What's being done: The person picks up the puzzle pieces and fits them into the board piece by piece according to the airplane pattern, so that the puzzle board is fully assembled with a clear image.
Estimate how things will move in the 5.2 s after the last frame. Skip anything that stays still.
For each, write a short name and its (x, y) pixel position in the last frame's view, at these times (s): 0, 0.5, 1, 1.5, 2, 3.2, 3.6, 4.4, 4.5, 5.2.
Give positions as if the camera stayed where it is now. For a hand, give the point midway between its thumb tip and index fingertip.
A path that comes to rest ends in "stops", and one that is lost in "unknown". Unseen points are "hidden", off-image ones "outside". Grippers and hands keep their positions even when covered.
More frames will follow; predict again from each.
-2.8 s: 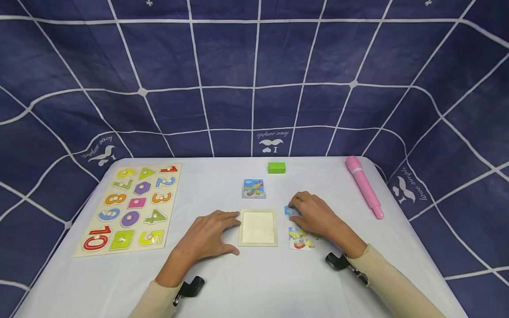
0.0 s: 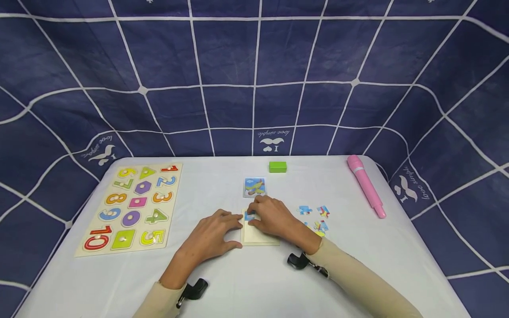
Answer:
blue sky edge puzzle piece: (305, 210) (305, 210) (305, 210) (305, 210) (304, 209) (298, 210) (285, 212) (263, 215) (262, 215) (258, 216)
right hand: (245, 221) (253, 215) (275, 210) (293, 210) (303, 212) (296, 213) (283, 215) (261, 219) (260, 220) (256, 220)

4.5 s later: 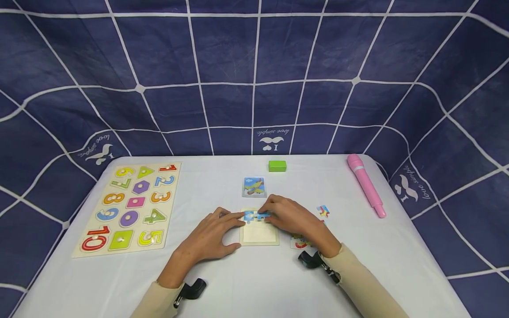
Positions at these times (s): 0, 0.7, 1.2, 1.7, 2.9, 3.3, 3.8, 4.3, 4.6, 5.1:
puzzle piece with red airplane tail: (323, 211) (323, 211) (323, 211) (323, 211) (324, 211) (324, 212) (324, 211) (319, 210) (314, 211) (295, 211)
right hand: (259, 220) (255, 220) (256, 222) (267, 222) (318, 214) (321, 214) (322, 214) (317, 213) (310, 214) (292, 215)

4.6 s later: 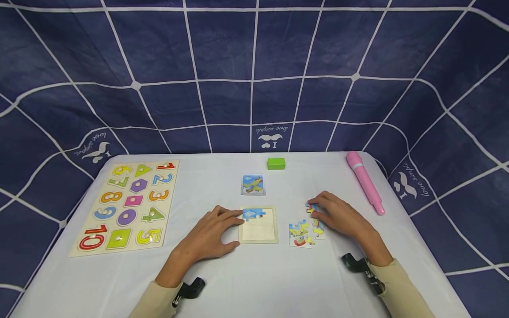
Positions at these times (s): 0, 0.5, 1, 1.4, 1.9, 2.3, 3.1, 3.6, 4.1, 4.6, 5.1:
puzzle piece with red airplane tail: (313, 209) (294, 209) (281, 212) (272, 215) (269, 214) stops
right hand: (309, 212) (291, 213) (276, 216) (269, 219) (265, 219) (264, 219) (267, 218) (275, 218) (288, 222) (293, 232) (293, 233)

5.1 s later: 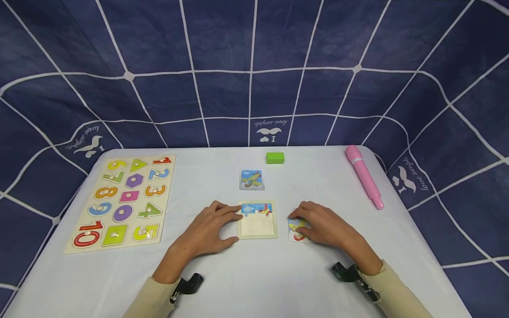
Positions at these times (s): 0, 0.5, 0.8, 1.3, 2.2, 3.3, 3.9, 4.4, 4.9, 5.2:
puzzle piece with yellow wing tip: (293, 223) (292, 223) (293, 223) (292, 222) (283, 221) (247, 219) stops
right hand: (292, 228) (291, 227) (291, 227) (291, 225) (279, 229) (245, 224) stops

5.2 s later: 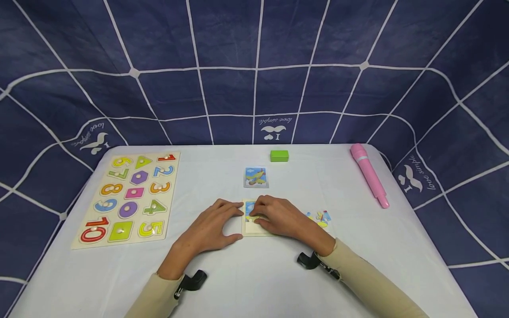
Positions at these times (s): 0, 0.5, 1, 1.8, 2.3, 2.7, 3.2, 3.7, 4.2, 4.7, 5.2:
puzzle piece with yellow airplane body: (309, 215) (309, 215) hidden hidden (308, 221) (307, 219) (306, 218) (296, 215) (281, 219) (272, 219) (265, 219)
right hand: (250, 221) (250, 222) (255, 220) (293, 228) (308, 221) (304, 221) (304, 220) (295, 219) (281, 222) (271, 222) (263, 221)

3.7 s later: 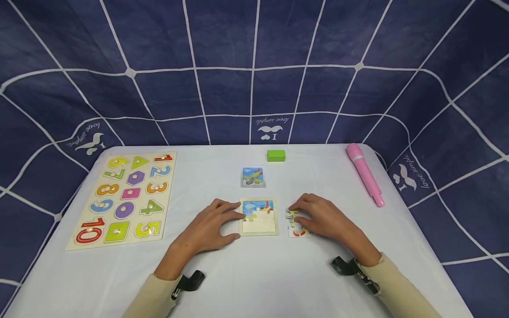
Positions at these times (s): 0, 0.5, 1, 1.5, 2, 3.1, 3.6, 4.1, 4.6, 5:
puzzle piece with yellow airplane body: (293, 214) (278, 218) (269, 218) (262, 219) (258, 219) stops
right hand: (292, 218) (278, 221) (268, 221) (260, 221) (257, 221) (265, 220) (279, 219) (291, 218) (307, 217) (317, 217)

